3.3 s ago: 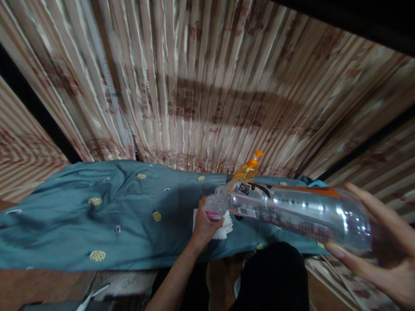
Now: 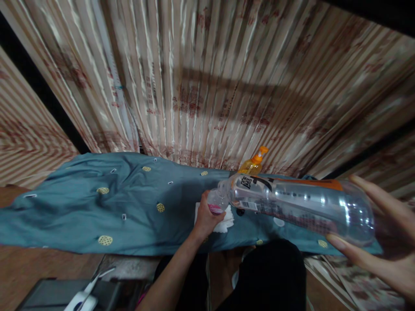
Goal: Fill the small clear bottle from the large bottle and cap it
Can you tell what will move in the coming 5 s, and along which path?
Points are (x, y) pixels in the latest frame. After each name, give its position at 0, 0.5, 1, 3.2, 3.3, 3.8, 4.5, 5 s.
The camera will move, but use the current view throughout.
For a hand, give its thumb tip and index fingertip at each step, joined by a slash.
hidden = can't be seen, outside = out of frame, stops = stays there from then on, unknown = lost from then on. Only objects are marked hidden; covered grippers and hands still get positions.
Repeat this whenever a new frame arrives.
large clear bottle with orange label: (298, 205) (298, 204) (298, 203) (299, 206) (299, 213) (273, 238) (291, 232) (299, 206)
right hand: (322, 235)/(354, 184) (326, 232)/(354, 182) (325, 231)/(355, 181) (324, 232)/(353, 184) (324, 236)/(353, 195) (297, 268)/(303, 248) (311, 270)/(264, 242) (276, 227)/(274, 217)

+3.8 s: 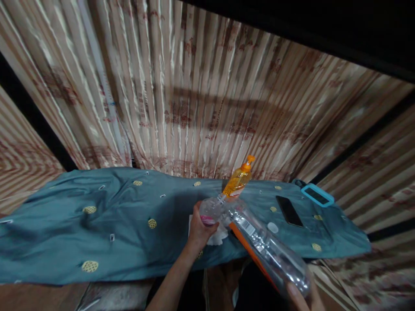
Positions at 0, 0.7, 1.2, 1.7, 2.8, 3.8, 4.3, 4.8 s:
large clear bottle with orange label: (267, 247) (282, 239) (288, 212) (272, 199) (191, 209) (167, 209) stops
small black bottle cap: (235, 221) (235, 221) (235, 221) (235, 221) (235, 221) (235, 221) (233, 221) (223, 196)
left hand: (216, 224)/(203, 203) (217, 224)/(203, 204) (218, 225)/(204, 204) (218, 225)/(205, 205) (171, 226)/(166, 212) (174, 227)/(156, 211) (176, 260)/(172, 247) (217, 222)/(206, 197)
right hand: (293, 277)/(298, 255) (305, 278)/(259, 253) (270, 235)/(268, 225) (260, 214)/(257, 211) (183, 258)/(195, 222) (226, 255)/(230, 239) (227, 225)/(229, 218) (224, 203)/(218, 193)

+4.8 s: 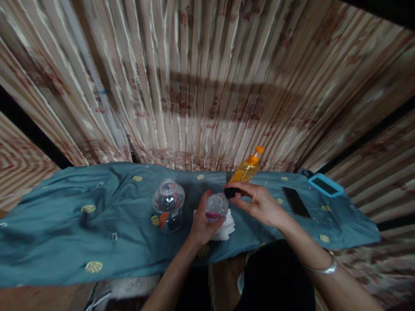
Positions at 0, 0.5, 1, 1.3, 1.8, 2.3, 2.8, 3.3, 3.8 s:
small black bottle cap: (230, 192) (221, 199) (219, 198) (220, 199) (220, 198) (221, 198) (219, 199) (219, 199) (215, 197)
left hand: (223, 218)/(210, 192) (225, 218)/(212, 195) (225, 218)/(211, 195) (225, 217)/(212, 195) (225, 217)/(211, 196) (223, 217)/(210, 196) (223, 216)/(209, 196) (219, 219)/(209, 197) (221, 216)/(212, 202)
right hand: (231, 199)/(224, 189) (225, 203)/(213, 202) (214, 203)/(221, 200) (220, 207)/(218, 199) (216, 203)/(221, 199) (214, 204)/(221, 199) (215, 206)/(218, 201) (224, 218)/(227, 206) unknown

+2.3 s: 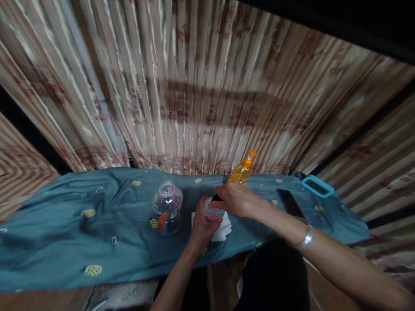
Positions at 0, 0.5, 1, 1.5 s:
right hand: (210, 205)/(217, 200) (211, 206)/(215, 202) (222, 220)/(224, 208) unknown

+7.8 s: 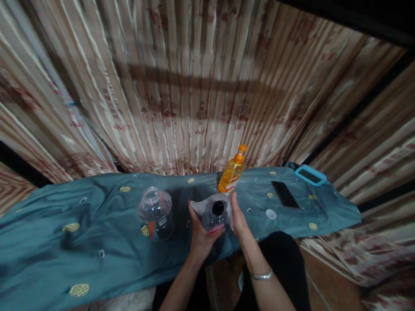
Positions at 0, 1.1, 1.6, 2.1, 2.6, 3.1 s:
small clear bottle with pink label: (215, 218) (209, 218) (205, 216) (201, 214) (203, 216) (205, 216)
small black bottle cap: (218, 207) (210, 202) (208, 200) stops
white paper tissue: (205, 205) (215, 238) (214, 250) (212, 220) (218, 219) hidden
left hand: (223, 226)/(189, 200) (217, 223)/(205, 209) unknown
right hand: (227, 193)/(218, 193) (214, 217)/(204, 218) (217, 231)/(212, 233) (201, 235)/(211, 209) (213, 224)/(209, 218) unknown

